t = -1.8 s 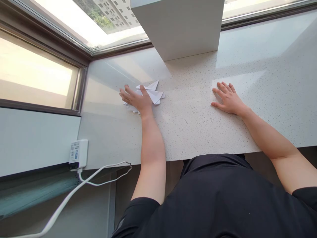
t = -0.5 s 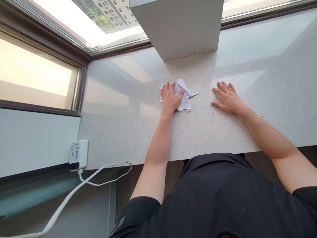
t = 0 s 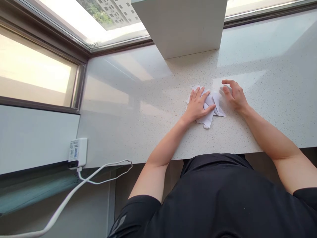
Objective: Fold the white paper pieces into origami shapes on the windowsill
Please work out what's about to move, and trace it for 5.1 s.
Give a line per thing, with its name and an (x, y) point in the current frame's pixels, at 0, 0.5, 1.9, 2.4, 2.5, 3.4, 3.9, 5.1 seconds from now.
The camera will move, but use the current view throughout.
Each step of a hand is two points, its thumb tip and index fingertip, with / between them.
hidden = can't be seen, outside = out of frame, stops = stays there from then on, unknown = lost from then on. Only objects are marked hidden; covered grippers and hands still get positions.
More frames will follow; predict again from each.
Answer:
pile of folded white paper pieces: (207, 107) (214, 112) (210, 114) stops
white origami butterflies: hidden hidden (209, 95) (209, 96) (210, 96) (198, 96) (191, 85) (193, 86)
left hand: (214, 106)/(210, 93) (222, 115)/(222, 98) (207, 100)/(205, 93) (207, 97)/(204, 97) (206, 97)/(205, 97) (197, 95)/(193, 97) (189, 83)/(186, 84) (193, 85)/(192, 88)
right hand: (223, 87)/(219, 82) (219, 90)/(215, 86) (213, 103)/(211, 97) (211, 101)/(213, 100) (211, 100)/(214, 100) (215, 99)/(218, 100) (216, 97)/(211, 92) (215, 95)/(215, 86)

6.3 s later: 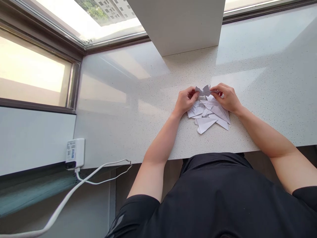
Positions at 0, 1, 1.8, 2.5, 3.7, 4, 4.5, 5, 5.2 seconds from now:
white origami butterflies: (203, 91) (194, 84) (194, 84) (195, 84) (205, 93) (207, 95) (206, 97) (208, 96) (207, 93)
long folded white paper strip: hidden hidden (227, 91) (236, 89) stops
left hand: (202, 92)/(200, 94) (193, 85)/(192, 86) (193, 86)/(193, 86) (194, 86)/(193, 86) (205, 93)/(203, 96) (207, 96)/(205, 98) (208, 100)/(206, 100) (208, 97)/(202, 101) (205, 95)/(202, 98)
right hand: (209, 93)/(209, 93) (210, 108)/(205, 100) (209, 106)/(201, 106) (215, 104)/(210, 102) (211, 97)/(209, 93) (213, 96)/(209, 92) (209, 98)/(206, 96) (209, 96)/(206, 89) (209, 95)/(213, 82)

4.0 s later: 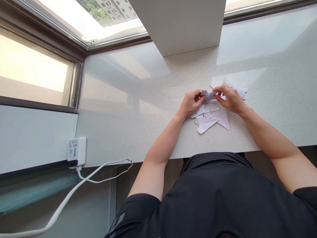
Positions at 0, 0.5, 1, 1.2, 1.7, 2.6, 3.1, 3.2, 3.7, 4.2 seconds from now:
right hand: (213, 96)/(210, 92) (210, 98)/(206, 96) (209, 96)/(206, 89) (209, 95)/(213, 82) (209, 96)/(210, 97) (210, 98)/(209, 98) stops

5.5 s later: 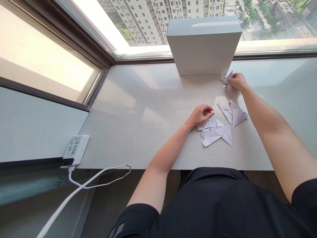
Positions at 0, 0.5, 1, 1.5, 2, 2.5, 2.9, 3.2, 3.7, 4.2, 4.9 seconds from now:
square white origami pieces: (206, 124) (206, 124) (206, 124) (206, 124) (204, 122) (212, 112) (208, 106) (208, 106) (208, 106) (212, 108) (214, 110)
left hand: (214, 114)/(212, 113) (214, 114)/(212, 113) (213, 113)/(212, 113) (211, 108)/(209, 111) (210, 104)/(208, 109) (211, 111)/(209, 111) (206, 103)/(204, 107) (205, 103)/(204, 106) (206, 102)/(203, 107) (206, 103)/(202, 110) (212, 110)/(208, 110)
right hand: (228, 84)/(231, 80) (228, 81)/(230, 76) (237, 98)/(242, 97) (232, 104)/(232, 102) (209, 125)/(205, 126) (217, 110)/(216, 112) (210, 126)/(202, 124) (209, 128)/(200, 126) (210, 121)/(206, 122) (216, 110)/(216, 111) (216, 108)/(217, 111)

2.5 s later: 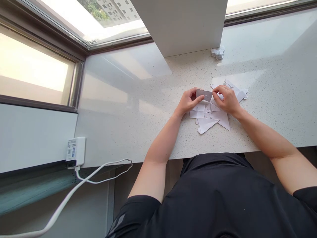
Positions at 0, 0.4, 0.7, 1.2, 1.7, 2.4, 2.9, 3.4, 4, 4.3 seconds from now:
square white origami pieces: (204, 96) (199, 90) (199, 89) (199, 90) (204, 91) (206, 93) (204, 91) (205, 89) (202, 88) (201, 87)
left hand: (204, 95)/(203, 96) (198, 86)/(197, 91) (197, 86)/(198, 91) (198, 86)/(196, 92) (198, 87)/(195, 95) (205, 94)/(202, 95) (202, 89)/(200, 93) (197, 85)/(198, 94) (200, 88)/(201, 91) (197, 85)/(198, 91)
right hand: (211, 93)/(211, 96) (205, 112)/(197, 110) (205, 114)/(195, 113) (205, 106)/(202, 108) (211, 93)/(211, 94) (210, 91)/(213, 94) (209, 93)/(213, 96) (209, 93)/(214, 94) (207, 100)/(213, 97) (209, 109)/(211, 104)

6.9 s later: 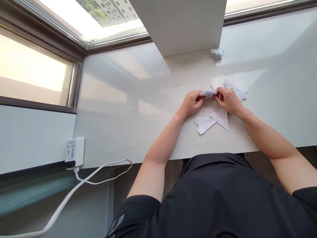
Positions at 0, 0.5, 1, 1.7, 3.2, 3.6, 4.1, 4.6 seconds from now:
square white origami pieces: (209, 94) (209, 94) (217, 80) (244, 48) stops
long folded white paper strip: hidden hidden (220, 96) (220, 96) (213, 97) (203, 86) (206, 92) (204, 88)
long folded white paper strip: (236, 89) (236, 89) (236, 89) (236, 89) hidden (231, 93) (232, 93) (228, 84)
left hand: (204, 97)/(207, 99) (205, 98)/(206, 99) (205, 95)/(206, 89) (206, 97)/(207, 91) (206, 94)/(206, 95) (193, 83)/(193, 88) (197, 88)/(195, 93) (192, 83)/(191, 90)
right hand: (211, 98)/(217, 98) (212, 98)/(219, 98) (218, 81)/(223, 84) (248, 55)/(250, 52) (208, 94)/(209, 95) (236, 96)/(237, 90) (235, 98)/(239, 92) (231, 83)/(233, 82)

